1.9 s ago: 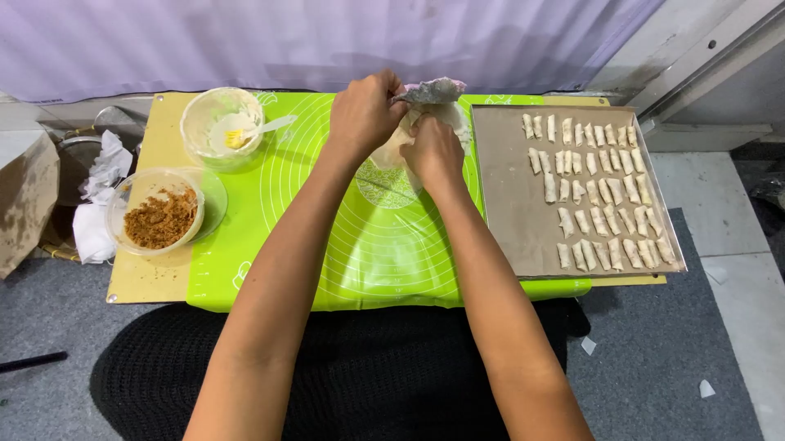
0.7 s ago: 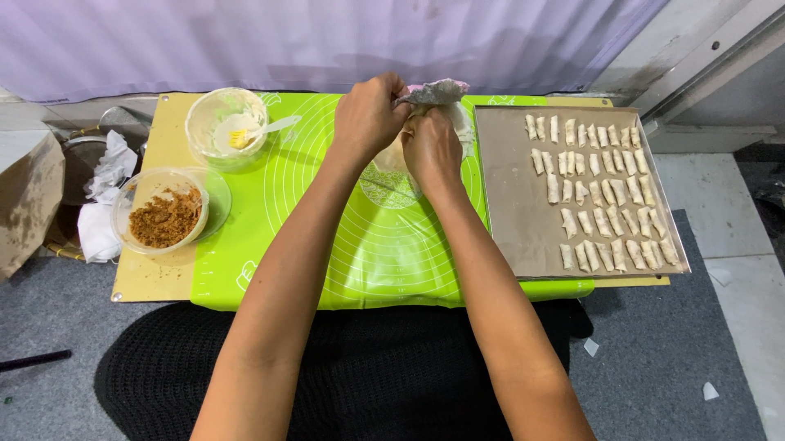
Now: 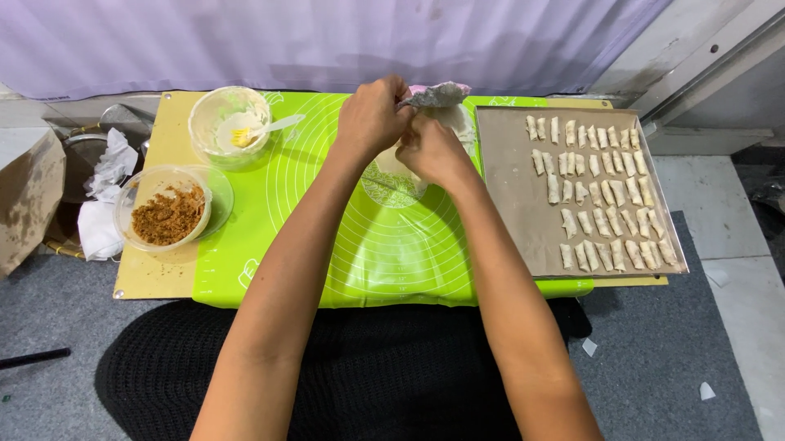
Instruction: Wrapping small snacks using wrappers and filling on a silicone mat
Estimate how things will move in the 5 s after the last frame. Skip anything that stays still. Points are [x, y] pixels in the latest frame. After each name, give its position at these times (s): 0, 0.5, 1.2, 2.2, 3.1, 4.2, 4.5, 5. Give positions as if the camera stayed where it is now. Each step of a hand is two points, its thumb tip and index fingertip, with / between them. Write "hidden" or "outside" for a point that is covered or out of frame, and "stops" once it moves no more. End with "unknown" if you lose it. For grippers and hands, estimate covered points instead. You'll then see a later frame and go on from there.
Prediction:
pink cloth: [437, 94] [426, 111] [417, 121] stops
thin triangular pastry wrapper: [400, 157] [417, 206] [392, 204] [354, 216] [334, 224] [325, 226] [325, 223] [329, 217]
left hand: [404, 111]/[401, 105] [407, 139]/[412, 135] [394, 203]/[392, 192] [329, 222]/[322, 219] [291, 213]/[296, 203] [313, 211]/[314, 214] [302, 211]/[311, 198] [318, 218]/[326, 213]
right hand: [410, 150]/[412, 148] [428, 196]/[427, 193] [400, 189]/[405, 178] [368, 199]/[371, 188] [329, 241]/[327, 242] [330, 238]/[330, 227] stops

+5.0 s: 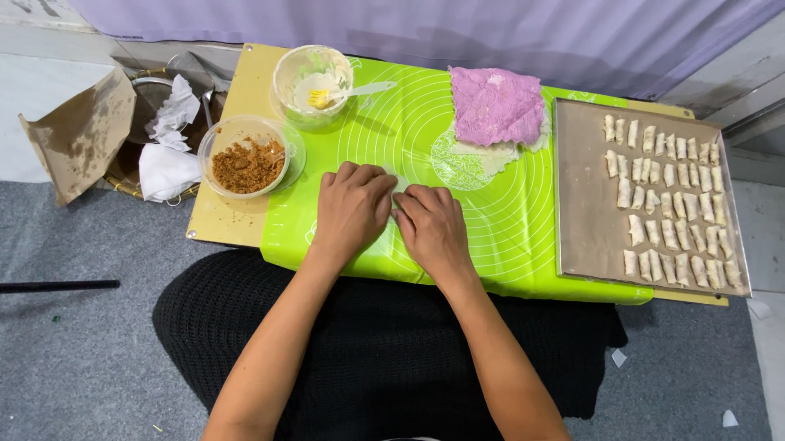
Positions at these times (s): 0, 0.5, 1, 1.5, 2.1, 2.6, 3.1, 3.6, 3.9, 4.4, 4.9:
thin triangular pastry wrapper: [396, 190] [398, 191] [399, 194] [397, 194] [380, 190] [393, 191] [387, 198] [386, 193] hidden hidden hidden
left hand: [387, 189]/[394, 185] [385, 192]/[392, 172] [389, 193]/[388, 179] [380, 186]/[390, 176] [348, 163]/[359, 139] [379, 173]/[379, 145] [382, 178]/[386, 179] [379, 201]/[382, 186] [368, 206]/[367, 185] [363, 200]/[363, 199] [362, 200]/[365, 198]
right hand: [396, 212]/[395, 199] [398, 212]/[402, 204] [410, 210]/[415, 204] [395, 216]/[398, 208] [410, 190]/[406, 182] [410, 191]/[428, 174] [401, 206]/[394, 198] [390, 203]/[394, 199] [300, 158]/[315, 151] [276, 132]/[291, 140] [279, 139]/[296, 150]

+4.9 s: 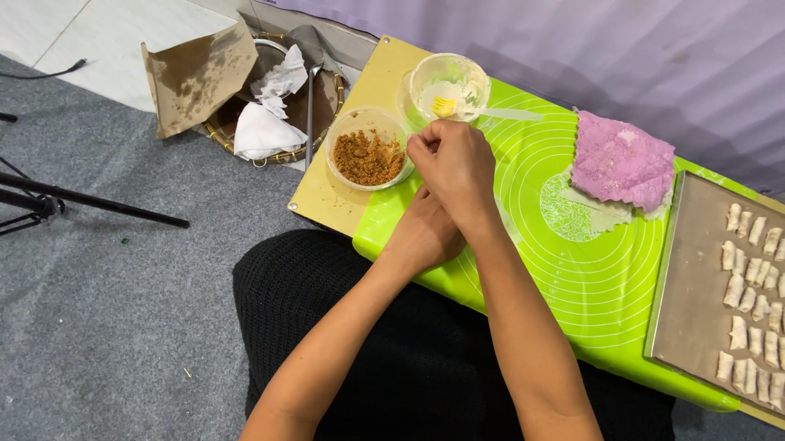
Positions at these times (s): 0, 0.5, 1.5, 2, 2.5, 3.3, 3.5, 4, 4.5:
clear plastic spoon: [402, 148] [405, 149] [459, 155] [533, 227] [525, 232] [520, 240] [519, 238] [514, 231] [512, 232]
small portion of brown filling: hidden hidden [428, 155] [502, 222] [498, 229] [494, 232] stops
left hand: [460, 220]/[463, 218] [462, 223]/[460, 223] [480, 221]/[487, 216] [475, 223]/[483, 217] [476, 233]/[486, 214] [473, 237]/[487, 214] [474, 236]/[486, 215] [475, 237]/[486, 213] [474, 238]/[490, 203]
right hand: [411, 142]/[421, 156] [420, 145]/[422, 160] [484, 148]/[487, 164] [561, 227]/[554, 238] [553, 236]/[549, 246] [540, 248]/[543, 248] [540, 239]/[543, 244] [533, 229]/[532, 235] [526, 245]/[519, 244]

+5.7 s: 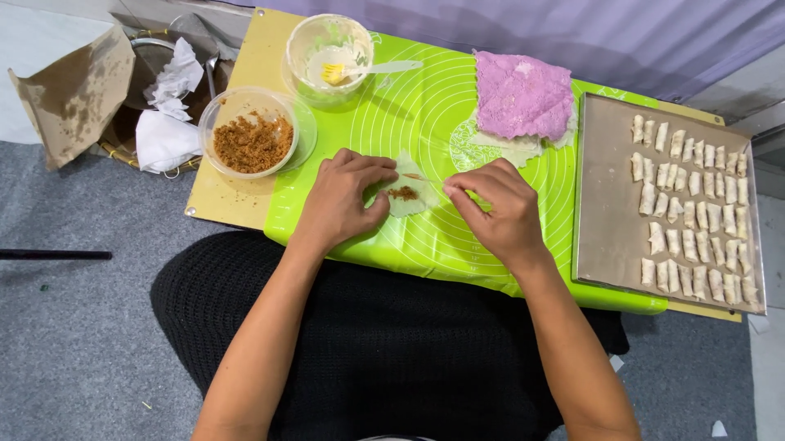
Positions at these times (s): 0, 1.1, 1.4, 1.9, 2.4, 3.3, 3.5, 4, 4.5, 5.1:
clear plastic spoon: [429, 180] [412, 184] [407, 185] [419, 181] [424, 181] hidden hidden hidden [423, 178] [418, 191]
right hand: [445, 189]/[441, 186] [428, 173]/[432, 194] [421, 172]/[426, 194] [436, 169]/[438, 190] [444, 166]/[444, 183] [414, 164]/[425, 180] [411, 158]/[420, 178] [418, 156]/[428, 174] [430, 181]/[426, 180] [423, 201]/[415, 197]

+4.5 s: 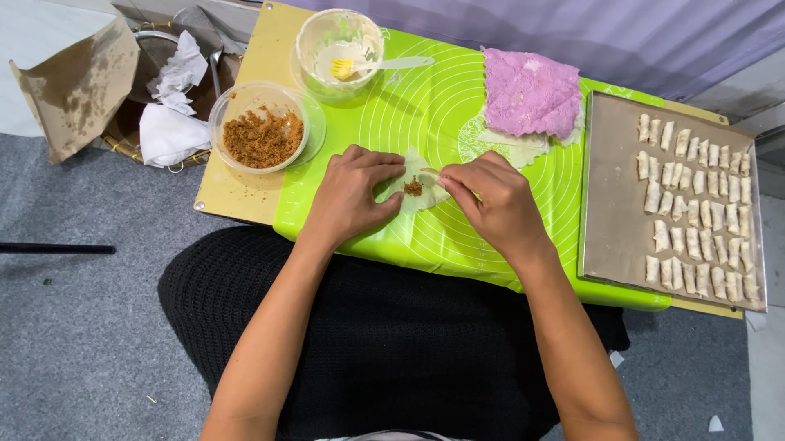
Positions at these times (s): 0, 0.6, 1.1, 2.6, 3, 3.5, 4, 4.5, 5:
clear plastic spoon: [433, 174] [428, 187] [431, 182] [433, 176] [439, 172] [370, 114] [298, 126] stops
yellow pastry brush with clear handle: [378, 65] [378, 65] [378, 65] [378, 65] [378, 65] [378, 65] [378, 65] [383, 65] [360, 48]
right hand: [441, 177]/[437, 176] [434, 197]/[425, 193] [442, 187]/[435, 185] [448, 162]/[448, 177] [454, 153]/[454, 170] [397, 95]/[393, 112] [293, 118]/[329, 143] [403, 73]/[416, 62] [369, 45]/[365, 33]

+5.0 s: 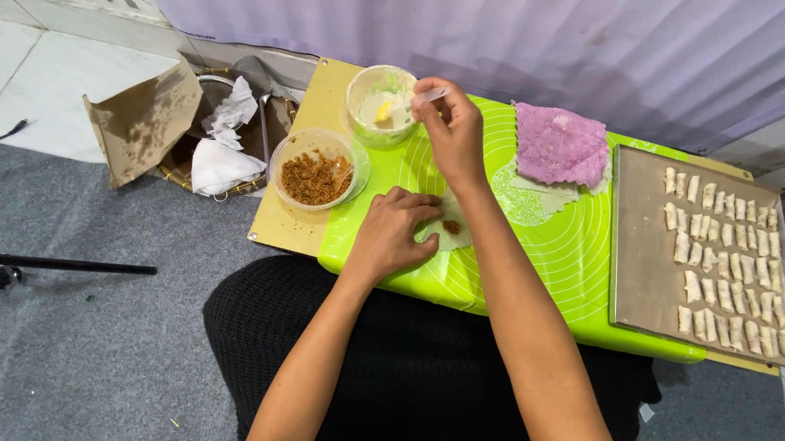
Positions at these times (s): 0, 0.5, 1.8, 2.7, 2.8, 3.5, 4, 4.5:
yellow pastry brush with clear handle: [410, 103] [446, 107] [506, 120] [512, 185] stops
right hand: [419, 101]/[415, 91] [460, 98]/[461, 97] [557, 110]/[550, 113] [546, 169]/[547, 166] [543, 169]/[543, 168] [543, 159]/[542, 157] [549, 159]/[548, 157] [542, 160]/[541, 159]

